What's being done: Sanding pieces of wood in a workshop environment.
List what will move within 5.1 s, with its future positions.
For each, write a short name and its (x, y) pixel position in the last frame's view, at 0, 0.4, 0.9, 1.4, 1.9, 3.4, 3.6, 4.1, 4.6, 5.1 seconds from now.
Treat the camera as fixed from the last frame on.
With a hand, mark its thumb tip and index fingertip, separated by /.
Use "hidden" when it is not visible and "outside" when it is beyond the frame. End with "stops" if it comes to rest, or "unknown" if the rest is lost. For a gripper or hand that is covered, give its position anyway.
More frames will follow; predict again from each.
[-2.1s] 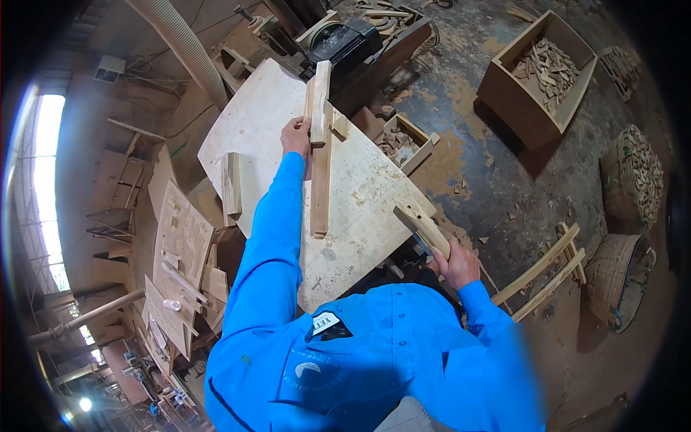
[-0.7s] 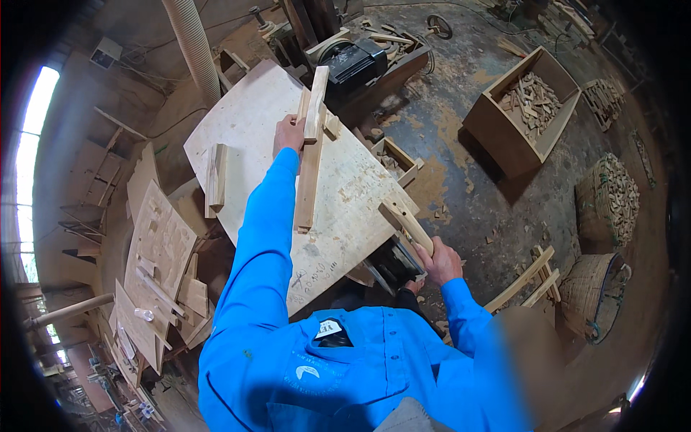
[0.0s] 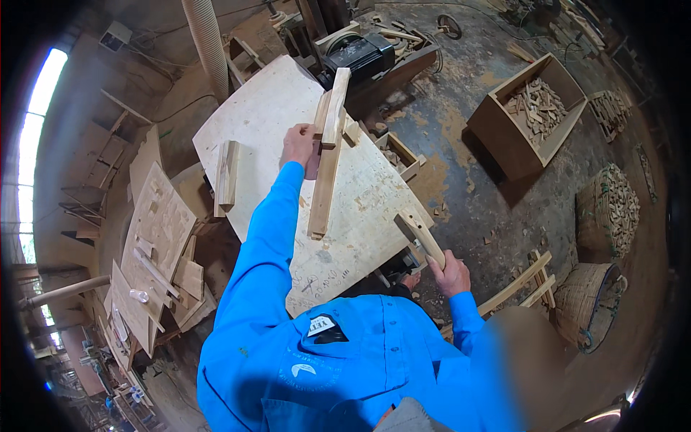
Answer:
short brownish wood piece: (322, 113) (321, 105) (320, 104) (317, 99) (314, 99) (321, 104) (323, 104) (321, 102) (318, 95) (316, 96)
left hand: (309, 127)/(305, 124) (316, 115)/(314, 116) (314, 115)/(311, 117) (313, 107)/(311, 109) (311, 103)/(307, 105) (315, 108)/(313, 108) (316, 106)/(315, 106) (317, 102)/(314, 104) (315, 95)/(311, 97) (315, 92)/(311, 94)

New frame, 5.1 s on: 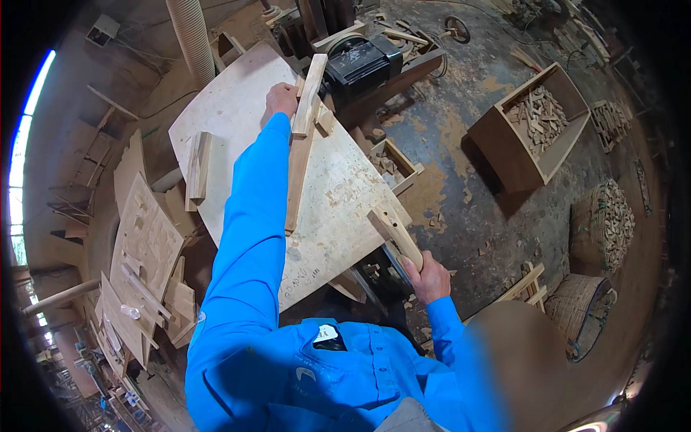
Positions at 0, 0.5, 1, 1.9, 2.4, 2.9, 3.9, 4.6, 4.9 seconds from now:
short brownish wood piece: (299, 92) (303, 96) (309, 109) (335, 111) (331, 120) (330, 120) (325, 119) (325, 113) (327, 111)
left hand: (297, 87)/(294, 90) (303, 93)/(299, 92) (300, 110)/(302, 108) (313, 135)/(310, 126) (336, 147)/(330, 122) (333, 146)/(330, 128) (331, 141)/(325, 125) (331, 135)/(325, 119) (332, 133)/(326, 117)
right hand: (406, 260)/(420, 261) (412, 265)/(426, 266) (413, 247)/(426, 228) (345, 102)/(352, 94) (337, 112)/(343, 105) (349, 127)/(361, 115) (425, 291)/(439, 292) (422, 279)/(435, 282) (421, 274)/(433, 277)

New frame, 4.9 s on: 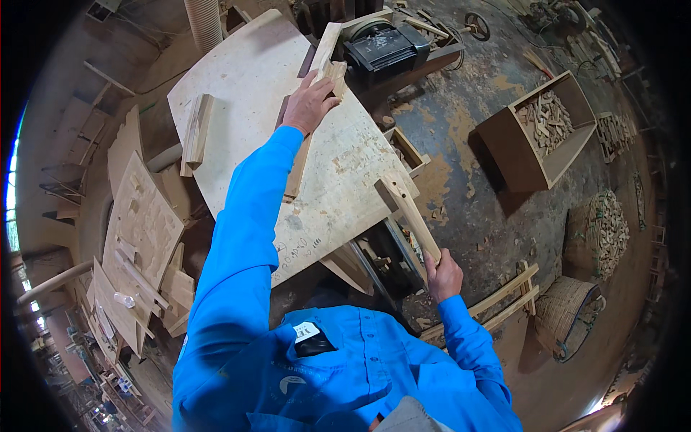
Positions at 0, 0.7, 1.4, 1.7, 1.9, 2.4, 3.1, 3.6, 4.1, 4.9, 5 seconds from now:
sliding plywood machine table with wooden fence and handle: (292, 138) (287, 138) (291, 143) (289, 148) (285, 154) (289, 153) (290, 155) stops
left hand: (339, 101)/(334, 85) (343, 98)/(336, 83) (353, 105)/(345, 78) (340, 122)/(327, 90) (323, 162)/(307, 131) (325, 156)/(308, 133) (323, 153)/(311, 135) unknown
right hand: (425, 253)/(437, 258) (429, 248)/(440, 253) (436, 256)/(448, 261) (435, 256)/(447, 264) (431, 254)/(446, 265) (431, 251)/(444, 260) (432, 252)/(444, 262) (432, 252)/(444, 261) (433, 250)/(446, 262) (435, 247)/(451, 255) (432, 245)/(451, 249)

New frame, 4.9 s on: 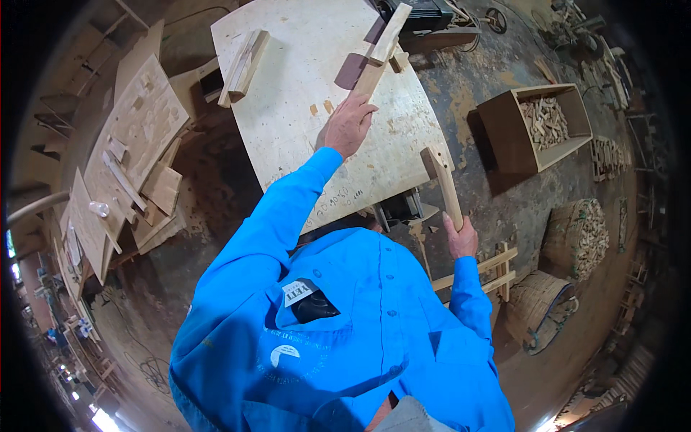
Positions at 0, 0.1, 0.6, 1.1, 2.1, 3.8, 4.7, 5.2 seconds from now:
short pale wood slat: (250, 62) (250, 62) (250, 62) (250, 62) (250, 62) (262, 65) (291, 92) (305, 82)
left hand: (371, 115)/(372, 106) (371, 117)/(373, 111) (390, 143)/(386, 115) unknown

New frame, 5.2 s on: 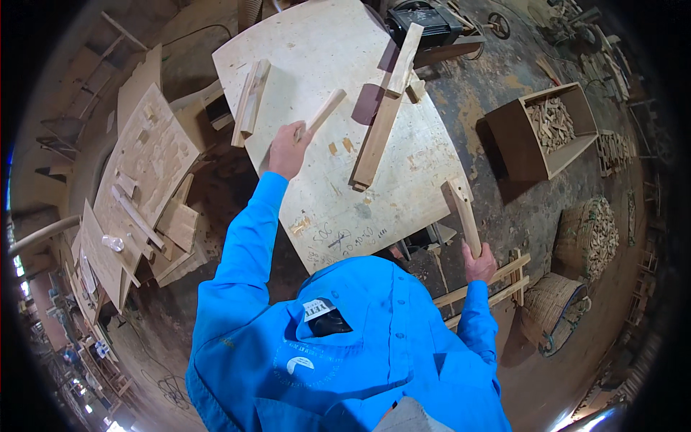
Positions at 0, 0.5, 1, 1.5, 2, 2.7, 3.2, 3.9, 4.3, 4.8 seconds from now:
sliding plywood machine table with wooden fence and handle: (343, 134) (344, 134) (342, 129) (342, 131) (347, 128) (343, 128) (341, 114) (340, 108) (345, 125) (349, 136)
short pale wood slat: (322, 117) (339, 98) (383, 66) (387, 61) (386, 59) (388, 56) (380, 43) (379, 44) (386, 58) (393, 74)
left hand: (311, 131)/(304, 125) (326, 106)/(329, 105) (377, 68)/(373, 63) (385, 74)/(378, 62) (378, 73)/(376, 59) (377, 75)/(378, 62) (371, 59)/(371, 47) (375, 56)/(372, 43) (382, 75)/(377, 59) (380, 83)/(376, 69)
right hand: (465, 242)/(477, 250) (465, 245)/(477, 252) (463, 246)/(476, 251) (460, 247)/(473, 249) (456, 247)/(469, 247) (454, 253)/(466, 254) (451, 236)/(463, 238) (456, 227)/(468, 232) (459, 245)/(471, 250) (457, 260)/(470, 264)

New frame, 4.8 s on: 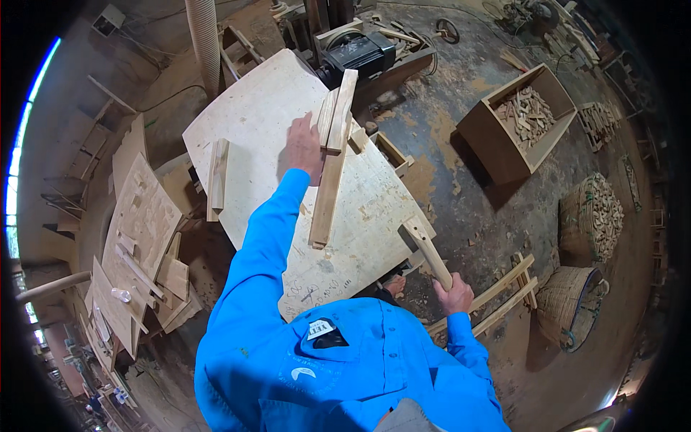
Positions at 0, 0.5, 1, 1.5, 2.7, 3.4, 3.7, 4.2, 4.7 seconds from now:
sliding plywood machine table with wooden fence and handle: (306, 183) (304, 184) (303, 181) (297, 167) (299, 168) (301, 173) stops
short pale wood slat: (326, 116) (327, 111) (325, 105) (318, 90) (322, 92) (325, 106) (324, 100) stops
left hand: (318, 127)/(313, 114) (325, 125)/(317, 121) (325, 114)/(317, 111) (318, 98)/(309, 94) (326, 104)/(317, 95) (324, 117)/(317, 110) (325, 109)/(318, 101) (323, 101)/(316, 97) (320, 97)/(314, 96)
right hand: (434, 281)/(449, 282) (434, 283)/(449, 283) (431, 280)/(446, 281) (425, 263)/(440, 264) (431, 266)/(445, 266) (433, 273)/(447, 274) (432, 273)/(447, 273) (429, 275)/(444, 274) (426, 274)/(440, 273)

